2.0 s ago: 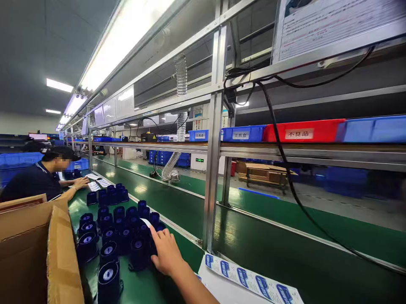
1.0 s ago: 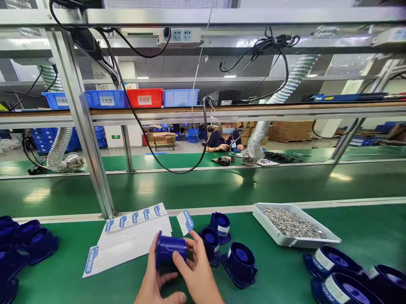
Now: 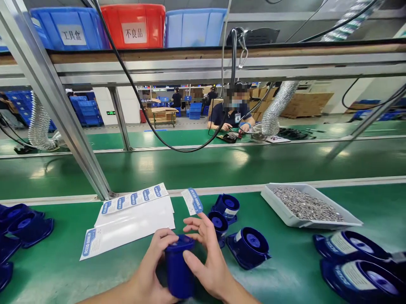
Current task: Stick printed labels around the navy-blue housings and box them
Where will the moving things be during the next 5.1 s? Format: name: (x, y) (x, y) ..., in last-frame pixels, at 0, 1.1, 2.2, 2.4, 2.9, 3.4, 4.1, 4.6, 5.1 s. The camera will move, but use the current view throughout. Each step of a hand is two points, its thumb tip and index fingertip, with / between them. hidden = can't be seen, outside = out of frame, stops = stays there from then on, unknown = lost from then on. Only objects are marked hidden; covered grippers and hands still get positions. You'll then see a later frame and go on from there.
navy-blue plastic housing: (180, 267) (165, 244) (167, 249) stops
blue and white printed label: (192, 202) (184, 248) (179, 255) stops
left hand: (187, 294)/(179, 241) (165, 261)/(164, 223) (169, 265)/(168, 226) (170, 265)/(168, 226) (168, 266)/(168, 226) stops
right hand: (186, 249)/(196, 216) (188, 242)/(196, 254) (183, 251)/(192, 263) stops

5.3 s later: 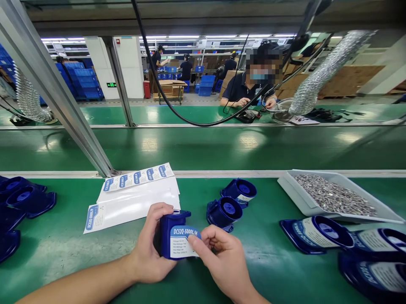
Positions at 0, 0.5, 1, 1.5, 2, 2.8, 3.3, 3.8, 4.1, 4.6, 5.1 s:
navy-blue plastic housing: (176, 235) (182, 236) (184, 238) (175, 218) (183, 219) (179, 235) (181, 237) (179, 241) (179, 241) (179, 241) (179, 246)
blue and white printed label: (185, 241) (189, 242) (191, 244) (181, 219) (187, 218) (183, 234) (185, 237) (184, 245) (184, 245) (185, 244) (186, 249)
left hand: (178, 250)/(173, 213) (182, 248)/(178, 216) (181, 245)/(187, 221) (182, 236)/(161, 201) (176, 230)/(167, 194) (175, 245)/(179, 220) (181, 248)/(180, 225) (178, 256)/(178, 235) (180, 259)/(179, 236) (181, 261)/(177, 239) (181, 262)/(176, 241)
right hand: (192, 232)/(201, 249) (194, 231)/(194, 208) (180, 242)/(184, 214) (175, 271)/(192, 207) (187, 246)/(189, 212) (179, 255)/(185, 223) (184, 256)/(186, 226) (185, 263)/(187, 235) (185, 263)/(188, 236) (186, 266)/(190, 238) (188, 273)/(193, 240)

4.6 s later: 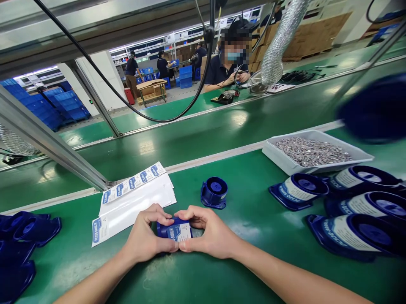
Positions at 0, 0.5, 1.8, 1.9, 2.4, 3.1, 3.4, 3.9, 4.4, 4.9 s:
navy-blue plastic housing: (174, 231) (175, 235) (182, 244) (183, 246) (182, 246) (185, 255) (180, 255) (184, 253) (185, 257) (171, 251)
blue and white printed label: (180, 232) (181, 236) (187, 247) (188, 248) (186, 247) (190, 258) (186, 256) (190, 264) (191, 264) (175, 255)
left hand: (178, 248)/(173, 230) (179, 249)/(172, 232) (186, 234)/(176, 218) (187, 233)/(177, 217) (186, 228)/(175, 209) (180, 222)/(174, 211) (176, 222)/(170, 210) (176, 222)/(171, 211) (177, 230)/(171, 213) (156, 211)/(163, 204)
right hand: (182, 251)/(184, 226) (183, 256)/(187, 227) (185, 240)/(186, 230) (187, 242)/(187, 230) (193, 263)/(179, 225) (187, 254)/(179, 243) (180, 273)/(169, 243) (174, 266)/(173, 250) (187, 259)/(176, 245) (197, 280)/(172, 227)

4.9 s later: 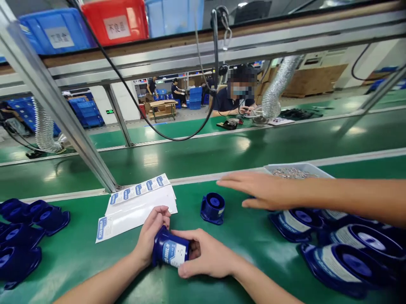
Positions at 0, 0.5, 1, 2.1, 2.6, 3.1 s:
navy-blue plastic housing: (171, 249) (173, 223) (173, 233) stops
blue and white printed label: (174, 253) (175, 228) (173, 238) (167, 239) stops
left hand: (162, 212)/(167, 209) (162, 223)/(167, 210) (163, 228)/(167, 218) (177, 242)/(163, 209) (170, 247)/(167, 209) (167, 222)/(167, 211)
right hand: (192, 274)/(173, 230) (181, 242)/(173, 214) (183, 230)/(178, 216) (177, 235)/(176, 221) (180, 228)/(177, 215) (177, 232)/(175, 217)

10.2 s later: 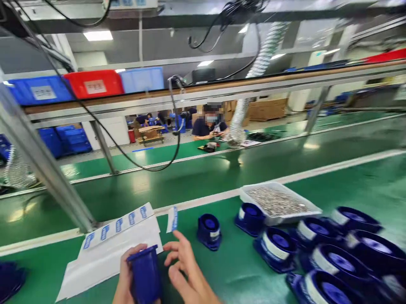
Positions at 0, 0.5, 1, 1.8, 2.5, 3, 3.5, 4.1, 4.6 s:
navy-blue plastic housing: hidden (151, 286) (144, 273) stops
blue and white printed label: (173, 220) (169, 219) (166, 261) (157, 280) stops
right hand: (172, 265)/(172, 231) (168, 257)/(172, 235) (168, 253)/(182, 262) (158, 270)/(173, 282) (156, 271)/(172, 282) stops

